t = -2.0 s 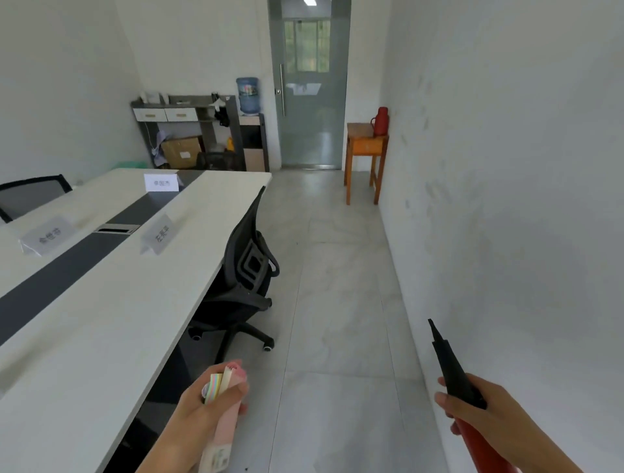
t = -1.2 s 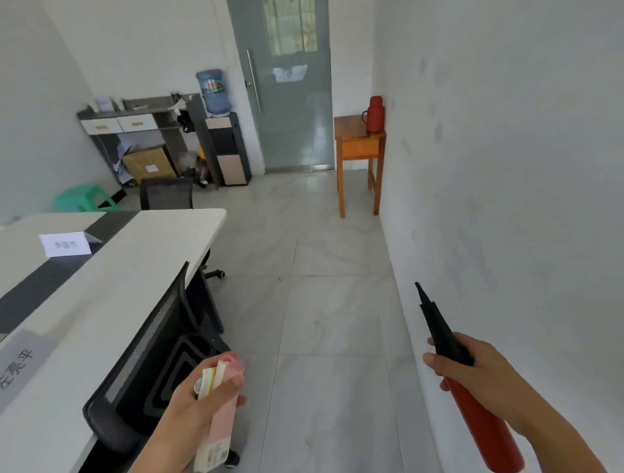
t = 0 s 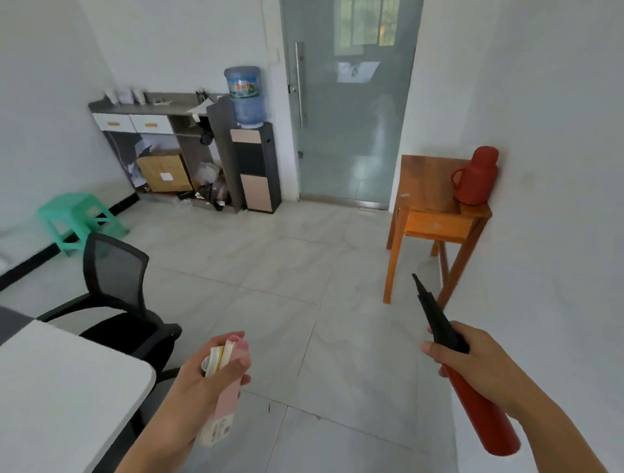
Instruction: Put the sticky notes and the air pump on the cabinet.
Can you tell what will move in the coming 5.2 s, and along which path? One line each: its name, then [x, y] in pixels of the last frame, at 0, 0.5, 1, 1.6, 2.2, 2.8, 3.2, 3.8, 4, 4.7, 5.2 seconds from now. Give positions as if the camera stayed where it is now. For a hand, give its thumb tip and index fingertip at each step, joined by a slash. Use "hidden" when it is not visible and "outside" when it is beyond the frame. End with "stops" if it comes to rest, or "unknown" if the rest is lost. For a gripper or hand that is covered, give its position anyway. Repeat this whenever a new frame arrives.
bunch of pastel sticky notes: [224, 390] [201, 229] [184, 168] [121, 149] [113, 124] [100, 112] [105, 101] [151, 99] [165, 101] [173, 104] [171, 103]
red and black air pump: [463, 373] [335, 219] [275, 168] [193, 140] [175, 124] [153, 111] [147, 103] [163, 93] [169, 94] [175, 91] [176, 92]
left hand: [251, 367]/[249, 338] [211, 209]/[211, 210] [190, 154]/[189, 160] [126, 141]/[125, 144] [119, 117]/[119, 119] [105, 105]/[105, 111] [110, 93]/[112, 99] [150, 98]/[153, 94] [162, 101]/[167, 96] [168, 106]/[169, 104] [148, 98]/[149, 98]
right hand: [420, 345]/[426, 339] [312, 212]/[317, 212] [259, 162]/[264, 164] [178, 137]/[182, 139] [163, 122]/[167, 123] [142, 109]/[146, 111] [139, 100]/[143, 102] [158, 90]/[161, 90] [165, 92]/[168, 90] stops

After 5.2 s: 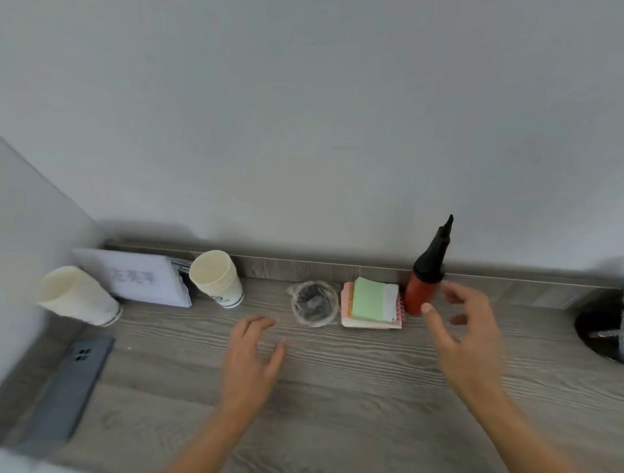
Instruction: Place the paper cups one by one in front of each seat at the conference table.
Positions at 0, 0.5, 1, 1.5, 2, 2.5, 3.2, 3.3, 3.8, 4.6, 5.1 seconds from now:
stack of white paper cups: [217, 279] [216, 277] [224, 286] outside outside outside hidden hidden hidden hidden hidden
left hand: [286, 339]/[277, 322] [235, 300]/[209, 275] [240, 310]/[222, 260] outside outside outside unknown
right hand: [424, 308]/[438, 282] [260, 395]/[279, 363] [258, 381]/[278, 352] outside outside unknown

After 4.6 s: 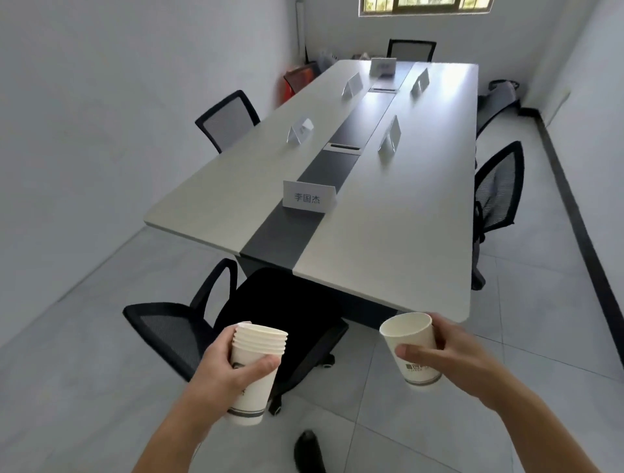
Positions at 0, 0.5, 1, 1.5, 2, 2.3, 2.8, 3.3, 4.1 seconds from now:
stack of white paper cups: [253, 373] [275, 208] [278, 189] [284, 186] [295, 184] [342, 197] [500, 243] [615, 245] outside
white paper cup: [412, 348] [377, 224] [354, 186] [351, 195] [350, 196] [350, 196] [350, 196] [350, 196] hidden
left hand: [278, 368]/[267, 331] [291, 200]/[280, 191] [291, 182]/[279, 182] [296, 180]/[281, 181] [306, 188]/[299, 171] [347, 215]/[349, 181] [496, 261]/[516, 228] [620, 266]/outside outside
right hand: [395, 356]/[400, 327] [362, 219]/[372, 213] [344, 186]/[356, 177] [343, 198]/[355, 188] [350, 197]/[352, 196] [362, 202]/[362, 204] [513, 252]/[513, 247] outside outside

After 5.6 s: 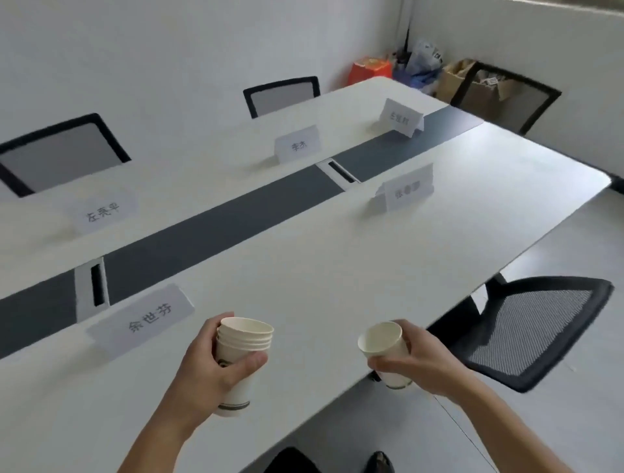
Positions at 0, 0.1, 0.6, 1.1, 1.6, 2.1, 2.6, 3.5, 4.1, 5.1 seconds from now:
stack of white paper cups: [240, 364] [224, 360] [148, 317] [128, 316] [156, 290] [264, 324] [439, 422] outside outside [609, 123]
white paper cup: [386, 354] [351, 325] [220, 257] [207, 261] [207, 262] [207, 262] [207, 262] hidden hidden hidden
white paper cup: hidden hidden hidden hidden hidden hidden [482, 421] outside outside [596, 118]
left hand: [270, 361]/[246, 319] [247, 355]/[227, 317] [164, 305]/[153, 292] [144, 307]/[133, 296] [173, 288]/[163, 273] [272, 355]/[274, 302] [449, 464]/[466, 406] outside outside [623, 115]/[580, 121]
right hand: [371, 364]/[378, 335] [335, 333]/[341, 307] [209, 267]/[221, 245] [197, 273]/[208, 251] [228, 266]/[232, 262] [287, 328]/[289, 329] [473, 455]/[483, 401] outside outside [608, 115]/[580, 118]

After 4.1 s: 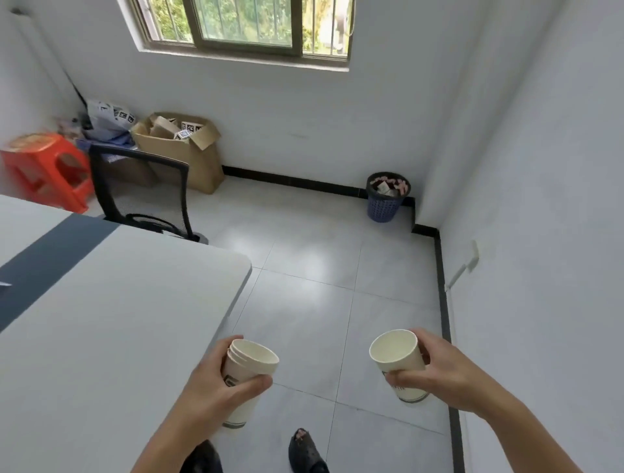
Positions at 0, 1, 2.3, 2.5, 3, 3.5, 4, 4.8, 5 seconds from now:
stack of white paper cups: [246, 380] [88, 299] outside outside [168, 219] [253, 172] [246, 125] [178, 95] [146, 92]
white paper cup: [401, 364] [147, 240] outside stops
white paper cup: hidden hidden hidden hidden hidden [260, 161] [283, 105] [215, 81] [184, 80]
left hand: [270, 388]/[253, 343] [106, 276]/[66, 297] outside outside [190, 225]/[160, 205] [267, 177]/[254, 164] [258, 124]/[246, 117] [186, 88]/[169, 96] [152, 83]/[136, 95]
right hand: [389, 384]/[391, 348] [145, 244]/[136, 243] outside [18, 296]/[23, 296] [187, 221]/[185, 223] [266, 154]/[260, 158] [280, 106]/[282, 103] [213, 81]/[210, 83] [182, 79]/[179, 83]

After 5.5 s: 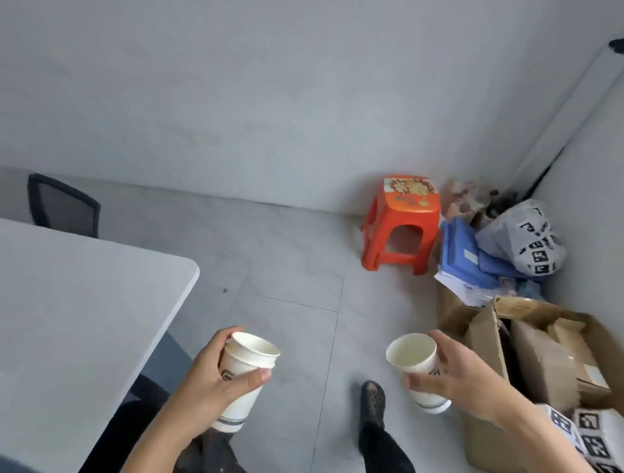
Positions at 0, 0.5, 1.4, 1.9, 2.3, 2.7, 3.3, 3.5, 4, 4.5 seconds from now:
stack of white paper cups: [243, 379] [172, 281] outside outside outside [6, 232] [106, 139] [94, 140] [19, 111] outside
white paper cup: [419, 371] [278, 215] [1, 305] outside stops
white paper cup: hidden hidden hidden hidden hidden hidden hidden [101, 134] [33, 82] outside
left hand: [271, 380]/[253, 331] [194, 263]/[162, 265] outside outside outside [32, 223]/outside [126, 138]/[99, 133] [112, 134]/[91, 132] [32, 102]/[6, 105] outside
right hand: [400, 390]/[409, 352] [273, 224]/[268, 209] outside outside outside [25, 211]/[38, 214] [125, 140]/[119, 142] [109, 128]/[101, 131] [39, 82]/[38, 89] outside

